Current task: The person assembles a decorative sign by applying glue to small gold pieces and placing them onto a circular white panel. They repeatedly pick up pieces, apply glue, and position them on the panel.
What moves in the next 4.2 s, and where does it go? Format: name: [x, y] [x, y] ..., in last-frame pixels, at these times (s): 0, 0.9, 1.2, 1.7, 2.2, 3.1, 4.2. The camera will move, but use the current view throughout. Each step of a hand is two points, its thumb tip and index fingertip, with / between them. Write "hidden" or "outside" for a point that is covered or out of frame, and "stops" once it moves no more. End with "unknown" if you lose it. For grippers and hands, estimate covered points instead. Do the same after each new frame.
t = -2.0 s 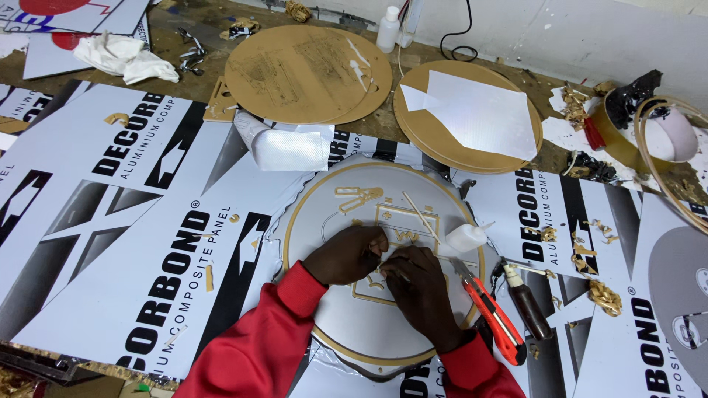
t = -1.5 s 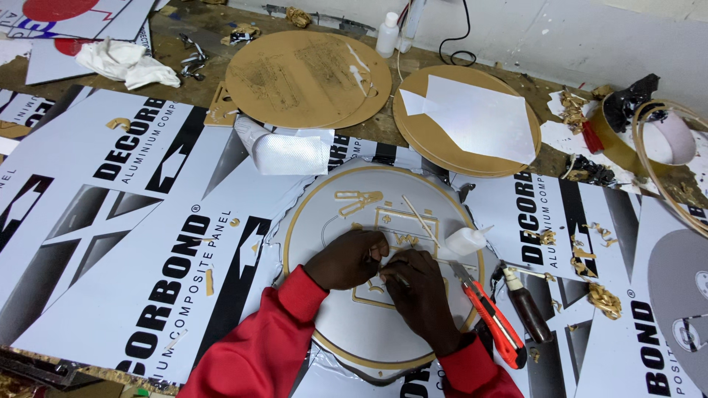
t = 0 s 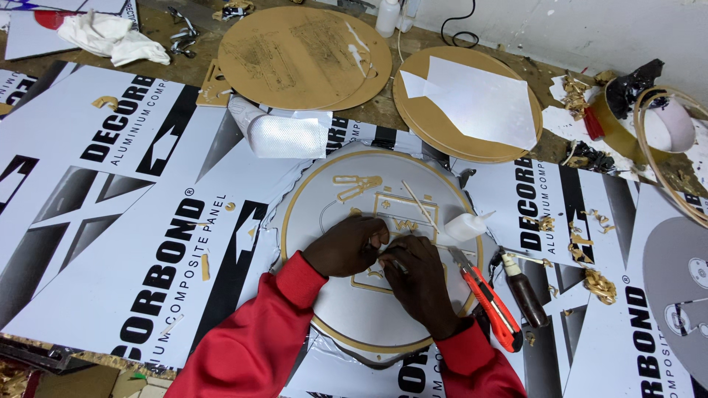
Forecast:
right hand: [379, 257]/[379, 259] [382, 258]/[382, 260] [383, 256]/[379, 258] [386, 258]/[384, 260] [384, 257]/[384, 260] [393, 261]/[387, 262] [387, 257]/[385, 257]

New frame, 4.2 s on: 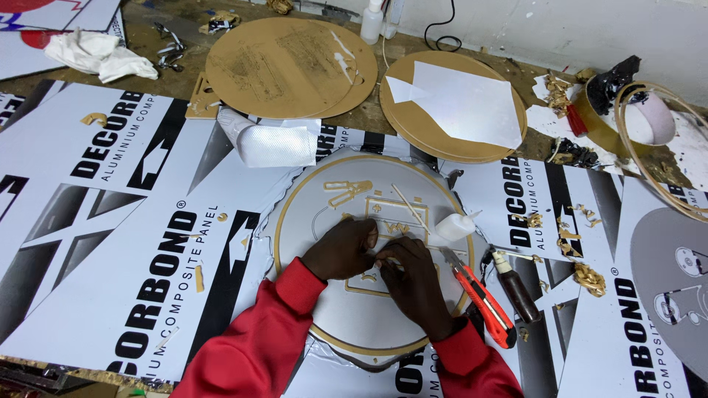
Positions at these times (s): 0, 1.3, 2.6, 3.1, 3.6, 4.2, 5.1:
right hand: [380, 260]/[378, 260] [375, 261]/[375, 264] [374, 263]/[372, 263] [381, 257]/[376, 257] [397, 252]/[393, 249] [391, 264]/[387, 266] [389, 265]/[384, 264]

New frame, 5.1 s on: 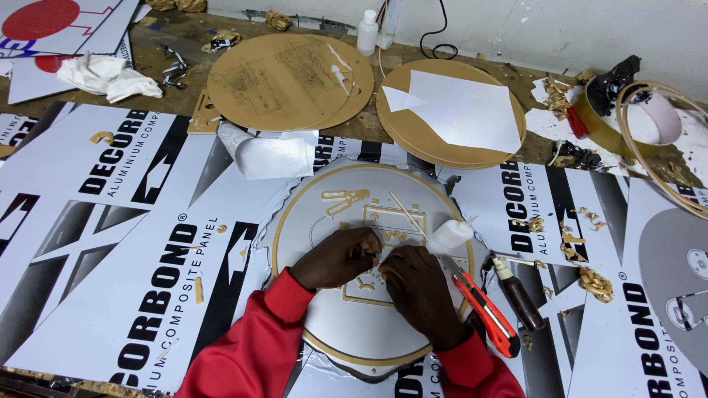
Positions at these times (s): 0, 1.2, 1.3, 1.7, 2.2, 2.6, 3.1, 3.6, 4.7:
orange utility knife: [486, 313] [486, 313] [486, 313] [486, 313] [482, 306] [467, 286] [423, 317] stops
tiny gold piece: [377, 263] [390, 260] [390, 261] [396, 262] [399, 266] [398, 266] [397, 269] [398, 272] [396, 276]
left hand: [376, 257]/[379, 255] [389, 260]/[390, 249] [387, 261]/[389, 249] [394, 265]/[389, 250] [399, 267]/[394, 257] [396, 266]/[393, 253] [396, 271]/[396, 250] [396, 275]/[398, 250] [394, 278]/[399, 252]
right hand: [387, 273]/[383, 272] [399, 266]/[392, 261] [401, 266]/[394, 262] [404, 265]/[399, 262] [451, 297]/[463, 271] [438, 270]/[435, 262] [409, 276]/[398, 296] [405, 279]/[396, 297] [401, 282]/[400, 303]

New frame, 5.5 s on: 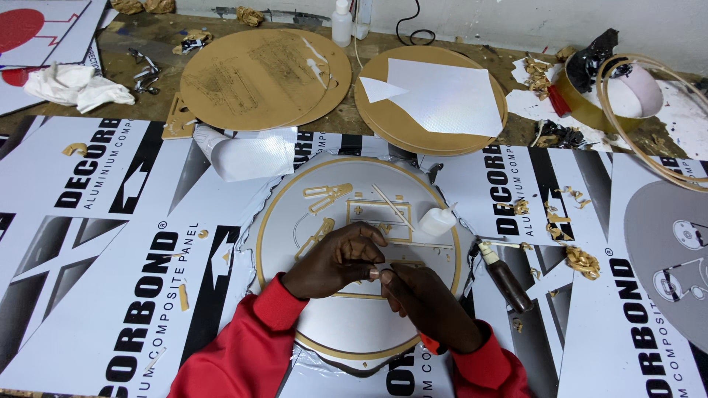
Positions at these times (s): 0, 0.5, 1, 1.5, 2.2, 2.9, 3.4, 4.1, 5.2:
orange utility knife: [412, 314] [425, 313] [467, 297] [472, 297] [479, 297] stops
white glue bottle with nozzle: [437, 221] [437, 221] [437, 221] [438, 222] [421, 235] [397, 251] stops
tiny gold piece: [379, 273] [378, 260] [375, 256] [373, 266] [361, 232] [358, 225] [361, 229] stops
left hand: [380, 271]/[383, 248] [377, 257]/[378, 242] [372, 255]/[379, 249] [376, 263]/[380, 256] [358, 231]/[365, 227] [357, 226]/[360, 218] [359, 227]/[362, 221] [361, 228]/[364, 221] [361, 232]/[365, 226]
right hand: [384, 272]/[390, 303] [392, 273]/[398, 292] [438, 259]/[448, 261] [424, 235]/[451, 208] [410, 244]/[429, 223] [386, 257]/[395, 248] stops

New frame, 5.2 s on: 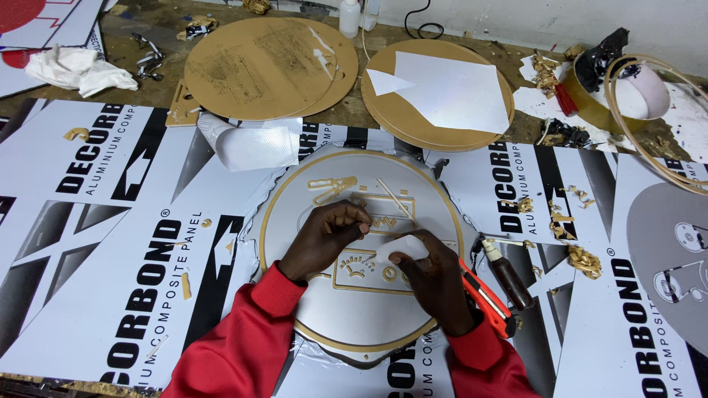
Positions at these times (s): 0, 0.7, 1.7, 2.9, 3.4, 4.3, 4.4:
white glue bottle with nozzle: [402, 249] [416, 240] [446, 218] [440, 219] stops
tiny gold piece: [368, 228] [368, 227] [370, 228] [391, 251] [388, 255] [385, 257] [383, 257]
left hand: [367, 228]/[370, 222] [365, 227]/[369, 221] [367, 229]/[369, 221] [386, 250]/[388, 230] [385, 256]/[386, 222] [381, 256]/[383, 231] [380, 254]/[382, 228]
right hand: [387, 254]/[396, 242] [414, 239]/[419, 234] [440, 225]/[457, 209] [397, 254]/[394, 249] [394, 260]/[391, 252] [390, 263]/[387, 257] [453, 278]/[412, 246]

